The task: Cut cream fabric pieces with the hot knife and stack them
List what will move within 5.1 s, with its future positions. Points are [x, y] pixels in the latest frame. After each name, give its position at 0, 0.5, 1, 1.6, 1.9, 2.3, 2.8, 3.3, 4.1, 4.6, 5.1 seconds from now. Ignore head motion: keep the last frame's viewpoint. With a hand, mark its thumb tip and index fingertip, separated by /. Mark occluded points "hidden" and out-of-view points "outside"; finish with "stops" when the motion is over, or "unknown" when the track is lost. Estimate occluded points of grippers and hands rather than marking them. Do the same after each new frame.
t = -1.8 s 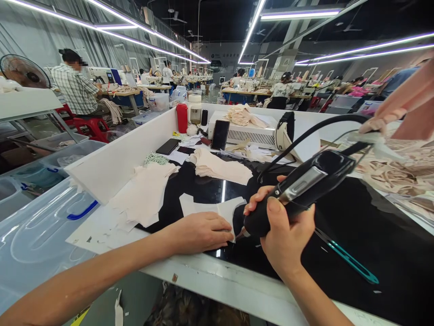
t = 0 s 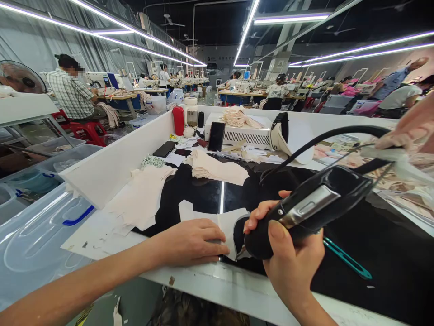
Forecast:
black hot knife: [311, 208] [327, 181] [315, 179] [317, 176] [318, 175] [324, 175] [314, 177] [322, 179] [332, 186] [315, 177] [325, 179]
cream fabric piece: [212, 223] [213, 235] [210, 236] [209, 235] [209, 234] [209, 234] [209, 235] [209, 235] [214, 238] stops
left hand: [223, 260]/[228, 254] [227, 260]/[233, 257] [244, 245]/[250, 233] [238, 241]/[243, 228] [238, 240]/[244, 228] [237, 240]/[243, 228] [238, 240]/[244, 228] [239, 241]/[244, 228] [237, 243]/[241, 237] [241, 245]/[243, 236] [240, 246]/[242, 236]
right hand: [266, 219]/[282, 198] [295, 179]/[307, 180] [280, 182]/[294, 183] [281, 182]/[292, 182] [281, 181]/[291, 182] [288, 179]/[299, 181] [282, 180]/[291, 182] [283, 186]/[292, 186] [294, 190]/[310, 179] [278, 182]/[293, 174] [289, 183]/[306, 173]

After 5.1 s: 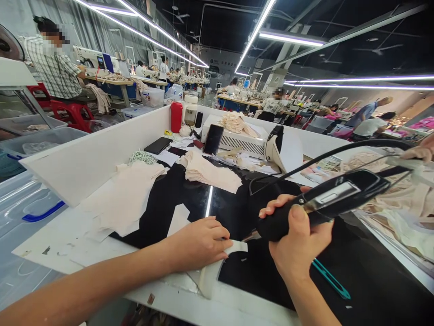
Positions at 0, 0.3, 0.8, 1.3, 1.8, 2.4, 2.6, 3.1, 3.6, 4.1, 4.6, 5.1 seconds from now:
black hot knife: [325, 200] [320, 199] [324, 208] [331, 211] [330, 211] [348, 229] [351, 236] [352, 248] [348, 249] [321, 218] [308, 209] [310, 214]
left hand: [228, 257]/[230, 247] [227, 257]/[230, 247] [229, 253]/[233, 246] [228, 254]/[230, 247] [227, 255]/[232, 244] [201, 246]/[218, 252] [206, 246]/[219, 254] [223, 293]/[226, 259] [221, 300]/[229, 261] [221, 302]/[230, 262] [221, 301]/[230, 263] [223, 284]/[226, 259]
right hand: [289, 200]/[304, 191] [285, 198]/[301, 190] [285, 208]/[298, 197] [295, 209]/[308, 198] [291, 209]/[305, 199] [296, 225]/[316, 211] [294, 230]/[317, 219] [292, 239]/[315, 226] [292, 241]/[312, 224] [279, 216]/[296, 205] [271, 207]/[286, 198] [267, 213]/[287, 204]

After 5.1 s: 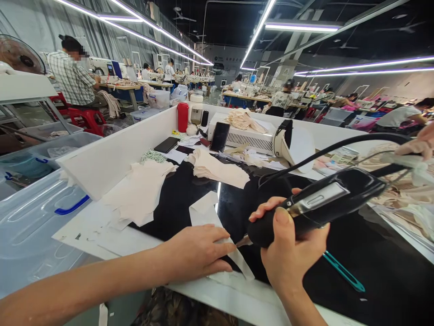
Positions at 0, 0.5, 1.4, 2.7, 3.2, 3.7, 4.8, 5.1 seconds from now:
black hot knife: [316, 203] [318, 204] [299, 190] [325, 203] [319, 204] [320, 207] [322, 205] [314, 198]
cream fabric piece: [215, 237] [215, 239] [217, 239] [203, 227] [199, 236] stops
left hand: [232, 271]/[235, 250] [227, 279]/[233, 254] [226, 280]/[232, 254] [206, 238]/[206, 238] [209, 244]/[205, 257] [224, 253]/[228, 259] [225, 253]/[232, 251] [225, 256]/[232, 252]
right hand: [274, 202]/[294, 195] [274, 203]/[295, 192] [265, 190]/[282, 182] [284, 204]/[299, 192] [280, 207]/[294, 194] [278, 209]/[294, 196] [282, 206]/[296, 193] [274, 197]/[291, 188]

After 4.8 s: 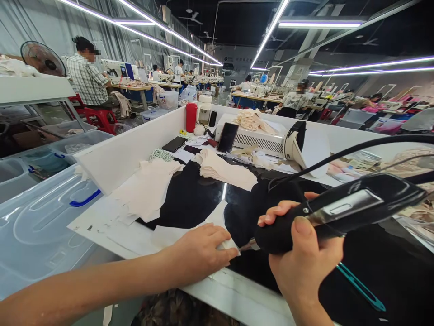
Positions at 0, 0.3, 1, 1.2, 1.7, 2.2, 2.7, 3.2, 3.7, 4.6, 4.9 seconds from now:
black hot knife: [338, 211] [331, 203] [325, 197] [318, 195] [334, 213] [333, 213] [333, 213] [324, 201] [322, 195] [314, 200] [309, 202]
cream fabric piece: [203, 235] [204, 236] [205, 235] [205, 235] [207, 240] [208, 242] [208, 242] [209, 244] [210, 244] [212, 266] [204, 264]
left hand: [230, 255]/[237, 253] [230, 258]/[236, 254] [229, 261]/[237, 254] [230, 262]/[237, 254] [235, 268]/[235, 264] [232, 263]/[233, 252] [229, 261]/[233, 253] [227, 263]/[232, 253] [227, 263]/[233, 252] [230, 255]/[229, 245] [222, 240]/[225, 238]
right hand: [292, 209]/[308, 197] [284, 200]/[302, 191] [281, 196]/[298, 187] [273, 193]/[291, 185] [282, 208]/[302, 197] [284, 210]/[303, 199] [282, 210]/[302, 198] [277, 197]/[297, 189] [276, 191]/[295, 184] [271, 200]/[288, 191] [269, 201]/[286, 190]

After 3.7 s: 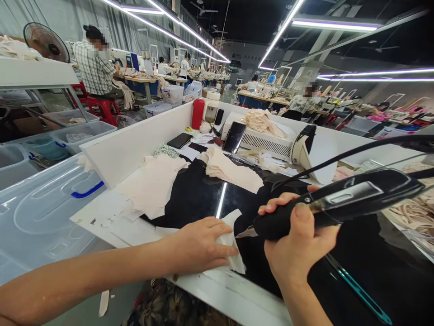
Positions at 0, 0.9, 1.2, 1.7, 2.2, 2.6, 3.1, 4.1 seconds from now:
black hot knife: [338, 204] [339, 209] [341, 211] [335, 209] [319, 199] [309, 194] [305, 186] outside
cream fabric piece: [213, 244] [217, 268] [207, 264] [206, 264] [209, 266] [210, 269] [209, 268] [203, 267]
left hand: [230, 265]/[236, 254] [236, 258]/[233, 247] [227, 241]/[229, 239] [219, 246]/[227, 243] [220, 248]/[230, 244] [222, 248]/[231, 243] [221, 247]/[231, 243] [229, 241]/[227, 248]
right hand: [293, 197]/[311, 191] [287, 206]/[303, 198] [284, 207]/[301, 197] [284, 205]/[299, 197] [279, 198]/[297, 189] [273, 191]/[294, 187] [273, 186]/[289, 183] [330, 258]/[332, 232]

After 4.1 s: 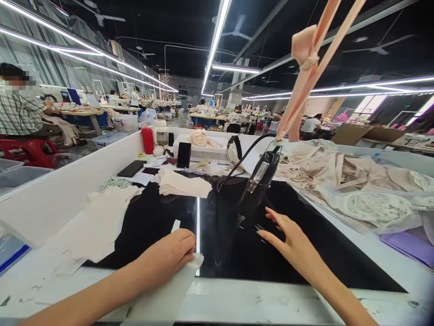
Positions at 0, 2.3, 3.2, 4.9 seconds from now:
cream fabric piece: [168, 292] [177, 306] [178, 312] hidden
teal thread snips: [279, 230] hidden [203, 286] hidden
left hand: [191, 253]/[189, 260] [197, 290]/[198, 289] [194, 296]/[197, 295] unknown

